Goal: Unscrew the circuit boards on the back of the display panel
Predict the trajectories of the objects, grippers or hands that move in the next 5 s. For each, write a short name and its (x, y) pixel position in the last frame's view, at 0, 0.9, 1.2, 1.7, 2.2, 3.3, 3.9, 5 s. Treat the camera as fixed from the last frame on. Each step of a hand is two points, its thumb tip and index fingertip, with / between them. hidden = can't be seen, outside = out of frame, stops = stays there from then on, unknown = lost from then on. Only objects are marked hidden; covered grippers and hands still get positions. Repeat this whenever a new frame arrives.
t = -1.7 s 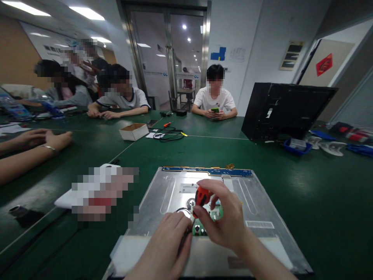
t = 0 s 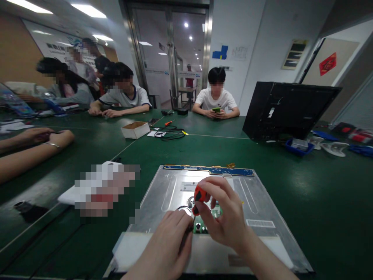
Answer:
right hand: (203, 203)/(198, 187) (203, 204)/(197, 183) (197, 206)/(201, 187) (198, 208)/(196, 185) (197, 208)/(196, 187) (199, 207)/(196, 185) (199, 209)/(196, 188) (204, 207)/(207, 185)

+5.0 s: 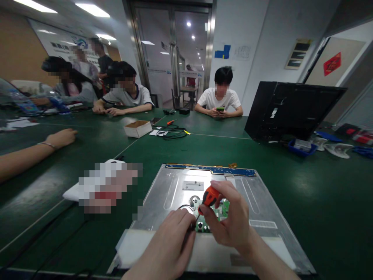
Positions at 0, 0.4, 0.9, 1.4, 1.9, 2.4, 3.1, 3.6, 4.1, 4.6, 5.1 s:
orange and black screwdriver: (208, 201) (228, 182) (250, 181) (243, 184) (233, 178) (231, 178) (232, 178) (240, 168) (238, 171) (245, 163) (254, 155)
metal-backed display panel with circuit boards: (211, 213) (211, 213) (211, 213) (212, 208) (207, 203) stops
left hand: (192, 231)/(197, 232) (192, 231)/(197, 228) (194, 197)/(198, 194) (192, 184)/(194, 177) (190, 181)/(189, 177) (194, 167)/(194, 172) (194, 174)/(193, 176) (216, 186)/(219, 190) (223, 192)/(224, 196) stops
right hand: (207, 206)/(210, 184) (226, 184)/(237, 166) (253, 172)/(257, 174) (250, 174)/(253, 183) (234, 168)/(241, 176) (234, 169)/(240, 176) (236, 168)/(241, 176) (246, 161)/(247, 169) (243, 163)/(244, 169) (252, 160)/(253, 160) (256, 153)/(271, 142)

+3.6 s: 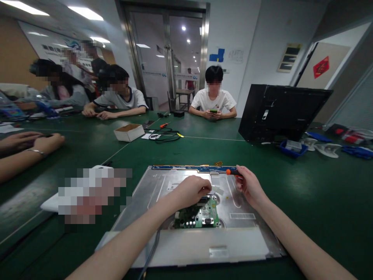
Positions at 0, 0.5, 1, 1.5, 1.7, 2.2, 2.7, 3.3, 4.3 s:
orange and black screwdriver: (230, 172) (227, 175) (235, 167) (240, 159) (230, 176) (225, 176) stops
left hand: (206, 191)/(209, 194) (213, 197)/(215, 201) (212, 198)/(214, 202) stops
right hand: (234, 165)/(238, 172) (232, 167)/(234, 173) (240, 163)/(243, 164) (242, 157)/(256, 145) (228, 175)/(239, 159) (224, 178)/(231, 162) (223, 178)/(231, 162) (224, 178)/(225, 161) (220, 179)/(224, 161)

